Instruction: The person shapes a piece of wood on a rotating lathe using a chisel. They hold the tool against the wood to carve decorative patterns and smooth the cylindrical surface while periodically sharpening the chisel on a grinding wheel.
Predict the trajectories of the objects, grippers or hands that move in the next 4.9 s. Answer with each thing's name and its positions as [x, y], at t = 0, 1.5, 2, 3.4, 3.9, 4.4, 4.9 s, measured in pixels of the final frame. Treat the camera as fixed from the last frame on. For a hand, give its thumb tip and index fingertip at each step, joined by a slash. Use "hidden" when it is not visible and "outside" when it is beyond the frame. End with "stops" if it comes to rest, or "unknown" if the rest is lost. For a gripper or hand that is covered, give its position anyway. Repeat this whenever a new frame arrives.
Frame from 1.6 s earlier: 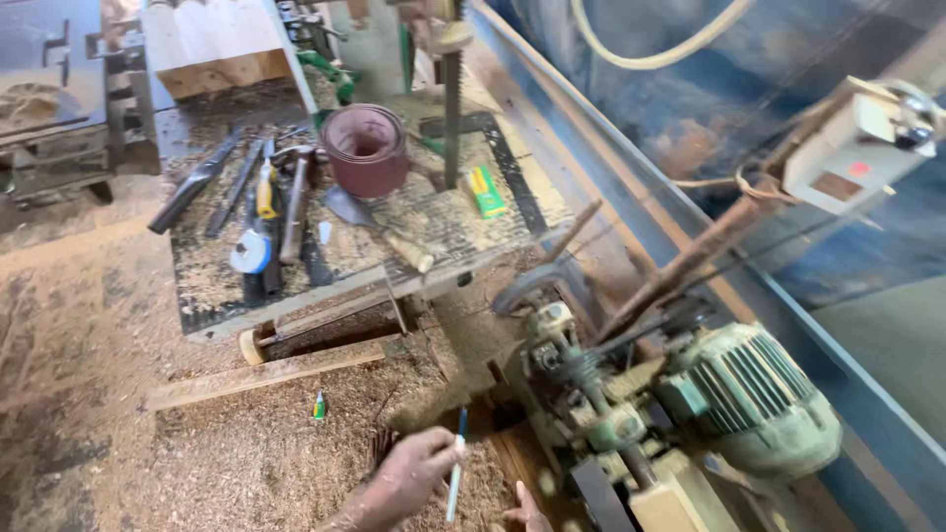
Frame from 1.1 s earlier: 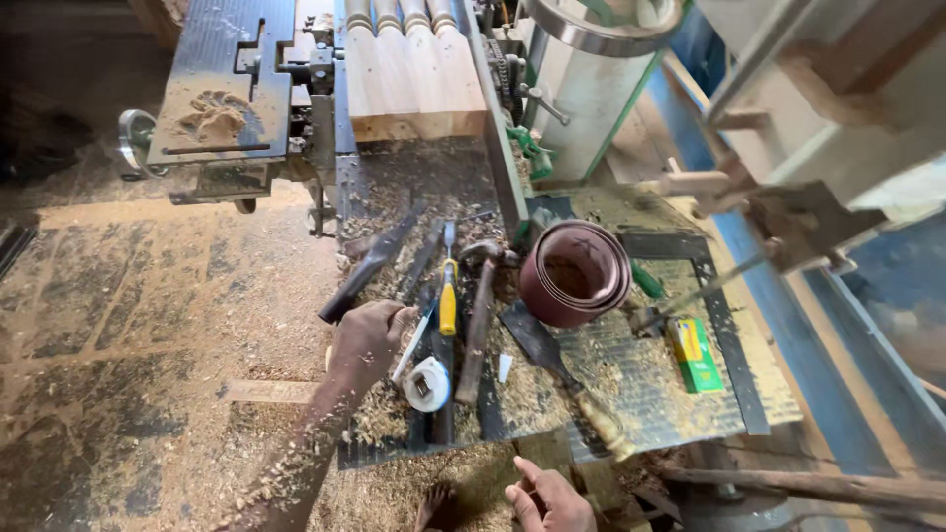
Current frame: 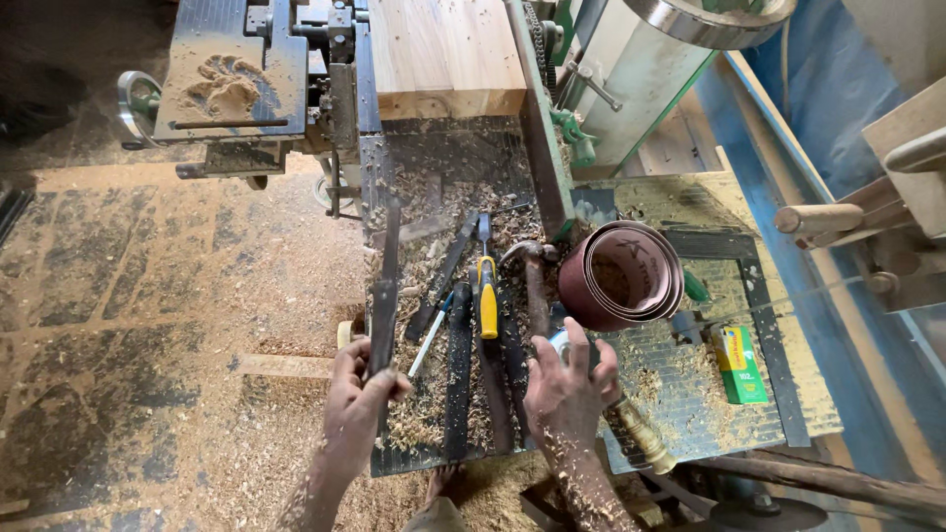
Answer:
white and blue tape measure: [563, 344] [896, 438] stops
steel chisel with dark handle: [384, 303] [568, 372] [568, 372] [568, 372] [568, 372] [568, 372] hidden
steel turning chisel with bright bevelled tip: [492, 377] outside outside outside outside outside outside
left hand: [390, 367]/[385, 352] outside outside unknown
right hand: [525, 364]/[534, 345] outside outside outside outside outside outside

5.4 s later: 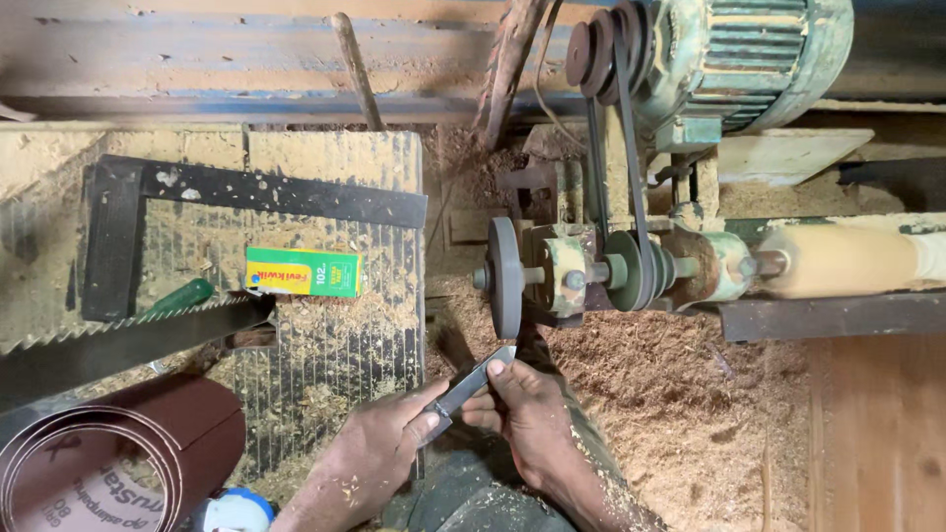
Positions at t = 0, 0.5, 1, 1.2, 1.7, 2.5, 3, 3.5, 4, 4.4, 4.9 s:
left hand: [442, 418]/[446, 378] [433, 412]/[438, 383] [437, 411]/[441, 382] [435, 411]/[441, 382] [432, 414]/[437, 385] [432, 410]/[436, 380] [431, 412]/[435, 382] [430, 409]/[435, 380] [415, 449]/[431, 414] [414, 452]/[440, 414] [440, 448]/[454, 390]
right hand: [496, 362]/[479, 378] [490, 357]/[477, 374] [492, 357]/[479, 370] [492, 356]/[479, 370] [487, 356]/[474, 372] [487, 353]/[476, 370] [486, 353]/[476, 370] [486, 351]/[476, 369] [493, 397]/[468, 395] [491, 401]/[463, 383] [490, 371]/[472, 375]

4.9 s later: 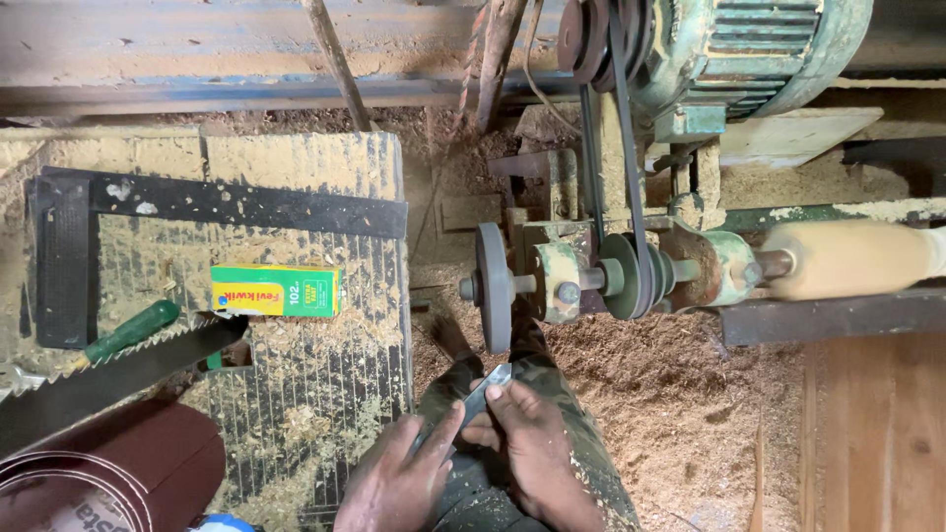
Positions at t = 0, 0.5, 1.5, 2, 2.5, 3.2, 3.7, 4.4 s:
steel turning chisel with bright bevelled tip: [455, 421] [456, 415] [460, 411] [444, 432] outside [893, 434] outside outside
left hand: [443, 467]/[456, 407] [440, 447]/[453, 403] [442, 451]/[454, 401] [417, 473]/[439, 427] [534, 531]/outside [911, 402]/[923, 407] outside outside
right hand: [494, 389]/[475, 392] [494, 382]/[477, 390] [493, 382]/[478, 389] [490, 411]/[471, 399] outside/[593, 521] [898, 479]/[855, 436] outside outside/[918, 406]

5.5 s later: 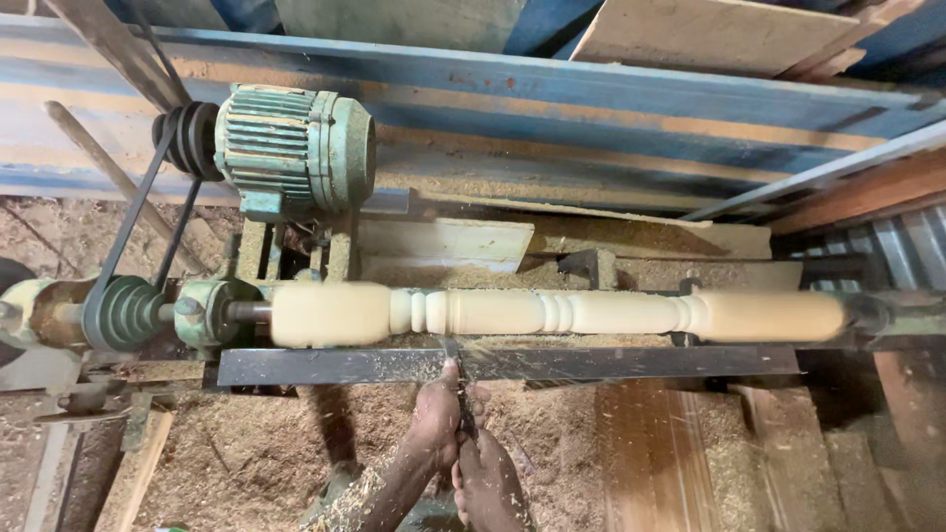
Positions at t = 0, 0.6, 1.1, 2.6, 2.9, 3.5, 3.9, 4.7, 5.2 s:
steel turning chisel with bright bevelled tip: [464, 406] [445, 417] [472, 412] [440, 411] [439, 409] [454, 405] [478, 409] [455, 409] [466, 409]
left hand: [446, 367]/[476, 391] [437, 375]/[461, 397] [450, 367]/[472, 395] [436, 367]/[456, 393] [435, 365]/[452, 392] [443, 363]/[461, 393] [456, 356]/[481, 387] [445, 360]/[468, 384] [444, 354]/[473, 382]
right hand: [463, 435]/[454, 443] [431, 454]/[426, 456] [479, 440]/[478, 430] [424, 444]/[412, 456] [422, 439]/[409, 448] [439, 438]/[435, 438] [470, 447]/[468, 443] [447, 441]/[440, 446] [472, 432]/[462, 447]

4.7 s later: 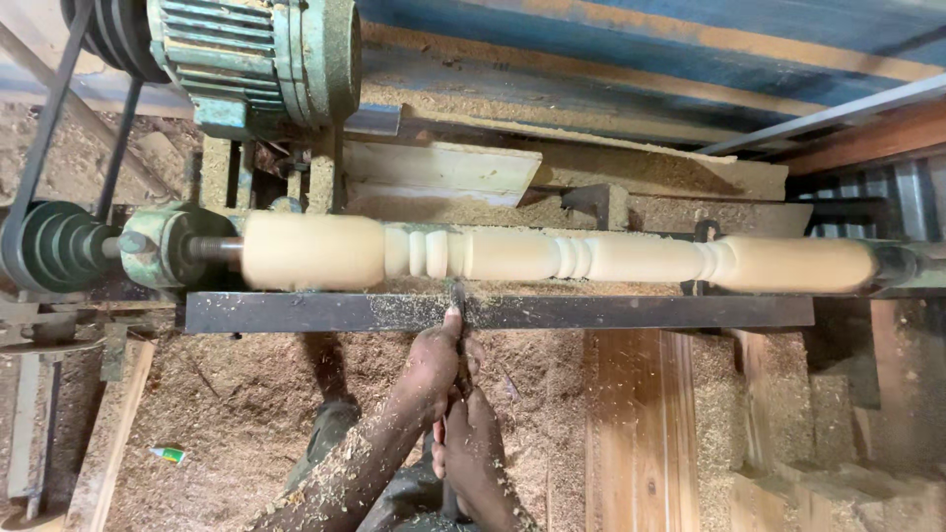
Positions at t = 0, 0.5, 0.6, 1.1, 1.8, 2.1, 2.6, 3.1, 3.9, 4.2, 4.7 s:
right hand: [451, 400]/[442, 404] [478, 392]/[465, 406] [479, 390]/[468, 403] [462, 377]/[454, 397] [464, 373]/[457, 397] [461, 374]/[453, 395] [456, 383]/[447, 397] [436, 388]/[424, 393] [439, 385]/[425, 400] [458, 378]/[444, 397] [460, 365]/[444, 391]

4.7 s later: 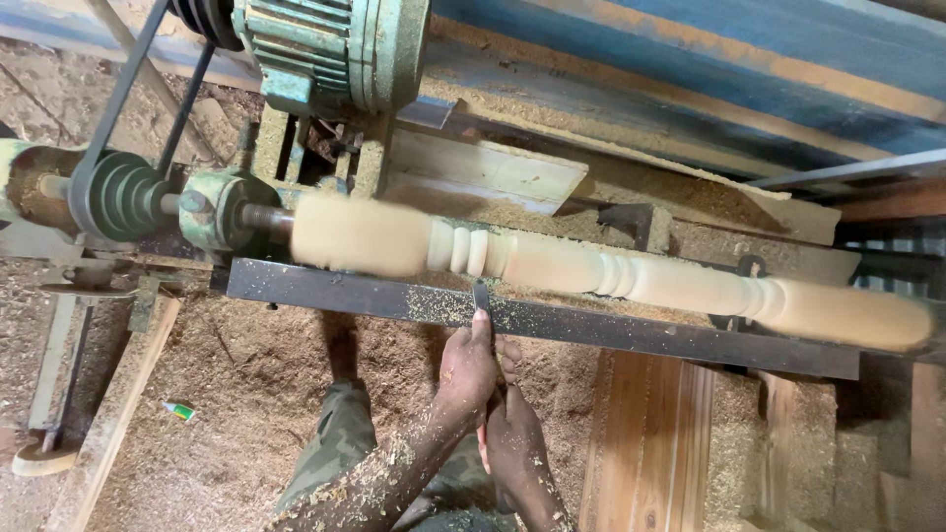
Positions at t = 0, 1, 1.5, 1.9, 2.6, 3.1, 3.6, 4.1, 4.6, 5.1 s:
steel turning chisel with bright bevelled tip: [492, 372] [471, 378] [487, 376] [498, 379] [484, 375] [498, 376] [496, 373] [482, 373] [493, 371] [492, 370]
left hand: [478, 315]/[502, 341] [477, 326]/[495, 362] [483, 323]/[504, 356] [483, 319]/[512, 361] [485, 324]/[504, 356] [486, 319]/[512, 360] [485, 314]/[513, 349] [484, 323]/[505, 353] [480, 316]/[508, 353] [479, 317]/[501, 346]
right hand: [493, 379]/[472, 401] [453, 405]/[440, 415] [476, 402]/[460, 414] [496, 391]/[480, 413] [470, 398]/[452, 408] [491, 395]/[478, 408] [491, 387]/[480, 397] [467, 399]/[453, 411] [489, 383]/[472, 401] [493, 378]/[476, 387]

